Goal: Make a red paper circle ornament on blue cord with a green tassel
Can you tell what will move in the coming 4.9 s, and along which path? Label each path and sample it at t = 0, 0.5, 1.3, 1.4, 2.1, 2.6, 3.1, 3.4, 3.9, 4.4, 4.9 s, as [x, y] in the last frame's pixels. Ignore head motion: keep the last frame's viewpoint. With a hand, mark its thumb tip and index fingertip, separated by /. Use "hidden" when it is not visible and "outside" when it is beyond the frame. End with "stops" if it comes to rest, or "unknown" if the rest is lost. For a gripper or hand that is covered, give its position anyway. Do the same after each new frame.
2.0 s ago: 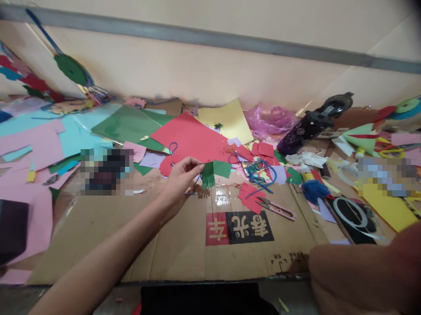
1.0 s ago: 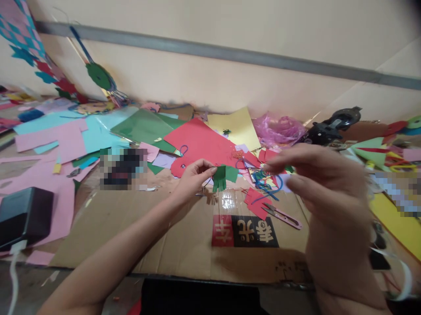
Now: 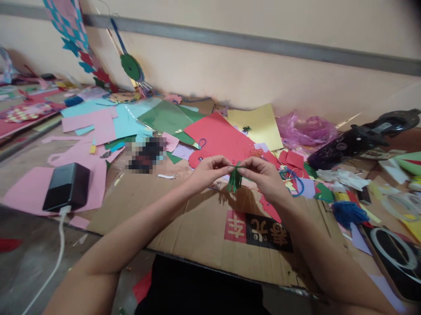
green fringed paper tassel: [235, 179] [242, 179] [243, 178] [243, 178] [248, 206] [226, 215] [229, 211] stops
red paper circle on blue cord: [198, 159] [198, 159] [198, 159] [198, 159] [198, 159] [198, 159] [198, 159] [202, 168] [199, 163] [194, 135] [193, 134]
left hand: [234, 168]/[231, 171] [207, 182]/[210, 186] [205, 178]/[208, 181] [206, 177]/[208, 180] [205, 180]/[211, 179] [205, 178]/[209, 175] [209, 181]/[212, 176] [198, 164]/[197, 159] [199, 159]/[194, 151] [193, 130]/[188, 122] [203, 163]/[203, 161]
right hand: [236, 169]/[240, 169] [240, 169]/[243, 169] [242, 169]/[245, 168] [242, 169]/[245, 169] [236, 199]/[237, 200] [229, 216]/[223, 213] [217, 184]/[217, 188] [220, 185]/[220, 188] [223, 184]/[224, 189] [223, 185]/[220, 188] [227, 185]/[223, 188]

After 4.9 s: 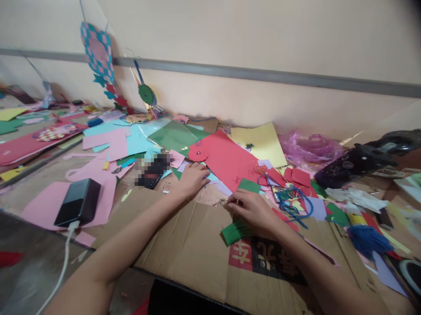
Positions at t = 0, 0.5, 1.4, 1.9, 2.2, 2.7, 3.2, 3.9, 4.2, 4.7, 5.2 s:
light blue paper piece: [213, 177] [224, 177] [247, 177] [250, 177] [250, 177] [250, 177] [250, 179] [251, 173] stops
left hand: [208, 179]/[208, 177] [207, 174]/[207, 178] [247, 176]/[239, 177] [244, 176]/[244, 174] [244, 177]/[244, 174] [245, 178]/[244, 176] [244, 174]/[243, 174] [247, 168]/[243, 177] [249, 173]/[240, 179] [247, 176]/[240, 180] [250, 176]/[242, 182]
right hand: [232, 203]/[228, 206] [235, 196]/[232, 198] [249, 179]/[252, 177] [257, 178]/[257, 176] [257, 178]/[257, 176] [255, 179]/[257, 177] [258, 180]/[255, 178] [255, 174]/[259, 180] [252, 175]/[255, 180] stops

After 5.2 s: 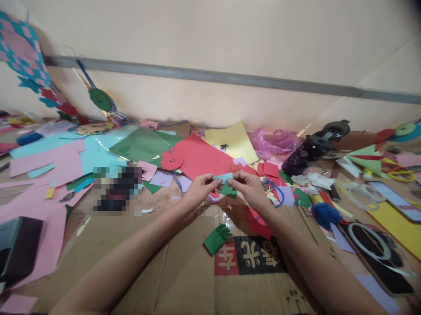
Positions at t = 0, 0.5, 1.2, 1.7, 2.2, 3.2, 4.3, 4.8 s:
right hand: [226, 179]/[232, 184] [227, 178]/[231, 182] [229, 176]/[232, 181] [225, 180]/[230, 184] [226, 180]/[230, 183] [228, 177]/[233, 183] [264, 161]/[265, 167] [294, 236]/[286, 230]

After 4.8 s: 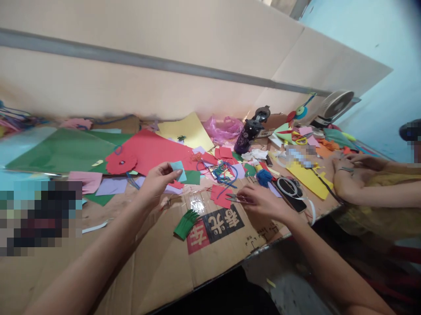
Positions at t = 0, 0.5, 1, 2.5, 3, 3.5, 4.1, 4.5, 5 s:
pink thread snips: [241, 199] [243, 194] [198, 187] [194, 185] stops
left hand: [185, 171]/[179, 172] [184, 169]/[178, 170] [179, 165]/[174, 168] [187, 173]/[179, 170] [188, 175]/[180, 171] [189, 175]/[180, 172] [189, 175]/[180, 172] [192, 178]/[182, 173] [192, 179]/[184, 174]
right hand: [246, 201]/[241, 198] [244, 193]/[246, 198] [201, 194]/[198, 189] [194, 184]/[190, 186] [196, 177]/[190, 187] stops

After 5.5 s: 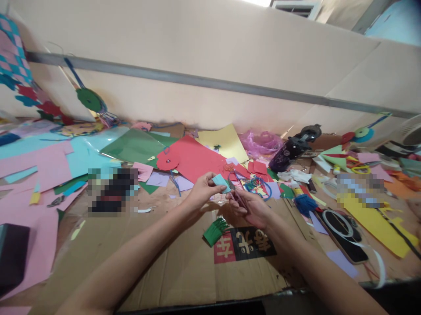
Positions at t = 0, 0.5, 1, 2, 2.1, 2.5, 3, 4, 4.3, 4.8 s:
light blue paper piece: [222, 184] [222, 184] [222, 183] [223, 186] [223, 186] [223, 187] [220, 181] [230, 185] [227, 201] [227, 205]
pink thread snips: [236, 196] [236, 195] [237, 195] [235, 193] [235, 193] [235, 193] [260, 201] [272, 216] [276, 221] [276, 221]
left hand: [229, 188]/[220, 182] [230, 189]/[220, 184] [230, 189]/[221, 185] [232, 192]/[226, 189] [233, 192]/[227, 190] [233, 193]/[226, 190] [227, 183]/[220, 186] [234, 190]/[230, 184] [236, 189]/[230, 194] [225, 179]/[219, 185]
right hand: [233, 187]/[229, 198] [232, 188]/[228, 197] [231, 188]/[231, 195] [230, 186]/[231, 192] [230, 186]/[230, 192] [229, 187]/[231, 192] [257, 202]/[258, 207] [239, 191]/[245, 195] [235, 195]/[239, 199] [265, 173]/[261, 170]

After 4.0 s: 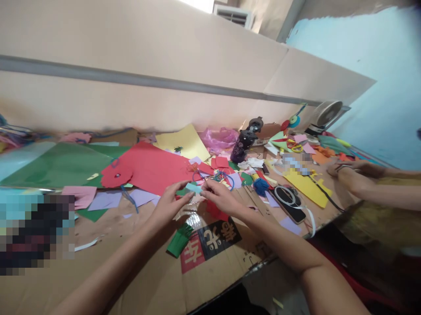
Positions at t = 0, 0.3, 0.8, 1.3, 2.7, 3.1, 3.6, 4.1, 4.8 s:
light blue paper piece: [193, 188] [193, 205] [194, 209] stops
small light blue paper strip: hidden hidden [185, 188] [175, 189] [176, 193] [176, 191] [177, 187] [173, 179] [167, 175]
thin white tape roll: hidden hidden hidden hidden [220, 159] [223, 152] [196, 170] [183, 174] [193, 169]
left hand: [194, 193]/[192, 186] [195, 192]/[192, 198] [183, 184]/[181, 191] [183, 186]/[180, 192] [181, 191]/[181, 196] [181, 189]/[181, 195] [185, 186]/[185, 191] [171, 176]/[172, 182] [166, 174]/[166, 180]
right hand: [201, 192]/[206, 195] [198, 197]/[202, 200] [226, 168]/[223, 166] [222, 162]/[219, 156] [215, 159]/[217, 157] [227, 147]/[229, 143] [203, 160]/[204, 154] [195, 168]/[190, 162] [198, 164]/[199, 165]

